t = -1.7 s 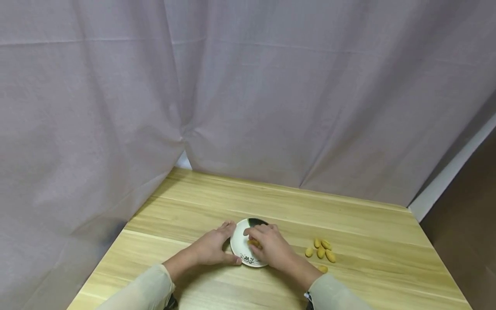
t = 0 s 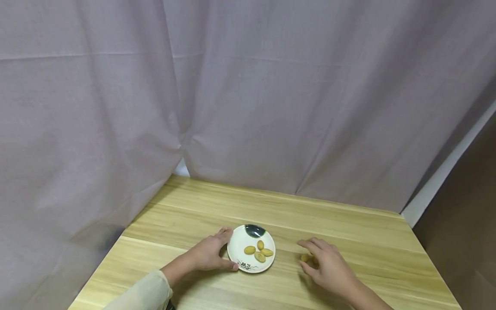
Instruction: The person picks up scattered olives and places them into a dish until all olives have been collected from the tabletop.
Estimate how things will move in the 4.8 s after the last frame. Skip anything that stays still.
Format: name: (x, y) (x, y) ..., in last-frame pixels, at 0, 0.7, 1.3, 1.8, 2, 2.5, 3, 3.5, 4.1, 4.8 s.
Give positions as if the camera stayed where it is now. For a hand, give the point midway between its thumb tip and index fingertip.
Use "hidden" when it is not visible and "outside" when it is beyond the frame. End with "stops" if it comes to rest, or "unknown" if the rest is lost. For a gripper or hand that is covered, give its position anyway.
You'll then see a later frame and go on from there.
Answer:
yellow olive: (305, 257) (305, 257) (305, 257) (304, 258) (304, 258) (304, 258) (302, 256) (294, 248) (283, 244) (272, 242)
right hand: (305, 251) (312, 258) (311, 261) (309, 260) (310, 260) (310, 260) (306, 257) (298, 247) (287, 243) (277, 241)

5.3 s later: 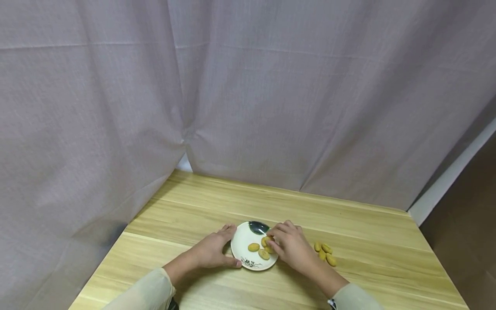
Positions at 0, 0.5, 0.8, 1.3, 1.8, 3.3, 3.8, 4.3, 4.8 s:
yellow olive: (269, 239) (262, 238) (259, 238) stops
right hand: (275, 238) (268, 238) (264, 237) (262, 238) (262, 238) (294, 241) (303, 244) (312, 247) (317, 248)

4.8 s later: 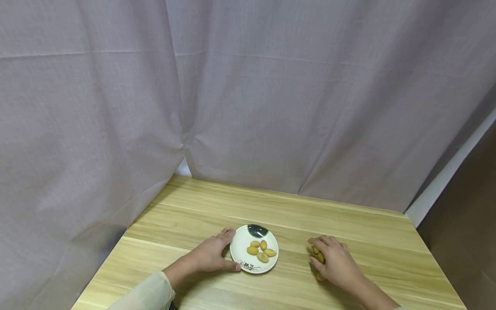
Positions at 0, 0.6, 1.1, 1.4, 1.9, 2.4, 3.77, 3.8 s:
yellow olive: (315, 250) (316, 250) (314, 252) (314, 253) (310, 250) (301, 248) (274, 248) (273, 248)
right hand: (315, 250) (318, 249) (315, 250) (315, 251) (312, 247) (304, 244) (278, 243) (278, 244)

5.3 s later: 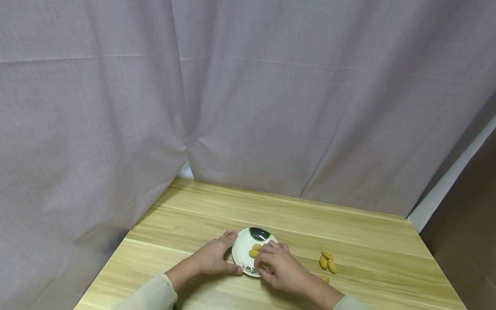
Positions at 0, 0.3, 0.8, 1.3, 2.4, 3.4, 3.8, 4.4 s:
yellow olive: (323, 263) (323, 263) (323, 263) (323, 263) (323, 263) (323, 260) (321, 258) (311, 253)
right hand: (265, 269) (266, 269) (271, 264) (289, 255) (322, 260) (325, 259) (323, 255) (314, 249)

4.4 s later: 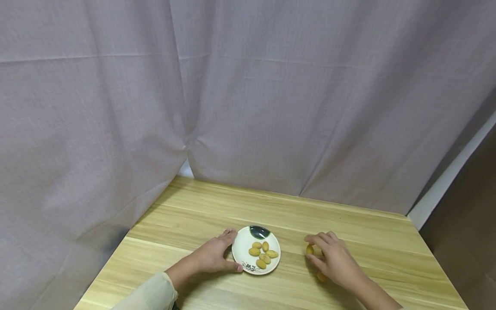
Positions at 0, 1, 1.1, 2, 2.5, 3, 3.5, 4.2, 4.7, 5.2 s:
yellow olive: (310, 251) (286, 247) (284, 247) (265, 250) (257, 255) (252, 262) stops
right hand: (313, 247) (290, 244) (287, 244) (269, 248) (261, 254) (256, 262) (255, 267) (258, 265) (265, 255) (281, 252)

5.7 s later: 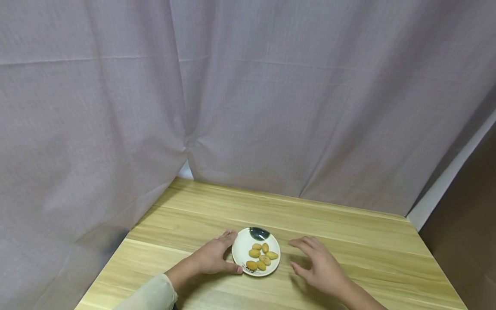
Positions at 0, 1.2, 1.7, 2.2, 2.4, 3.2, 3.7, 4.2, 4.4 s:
yellow olive: (331, 265) (331, 265) (331, 265) (331, 264) (331, 264) (331, 266) (328, 259) (318, 250) (313, 249)
right hand: (297, 252) (323, 258) (330, 260) (331, 262) (330, 263) (331, 264) (328, 257) (320, 247) (315, 246)

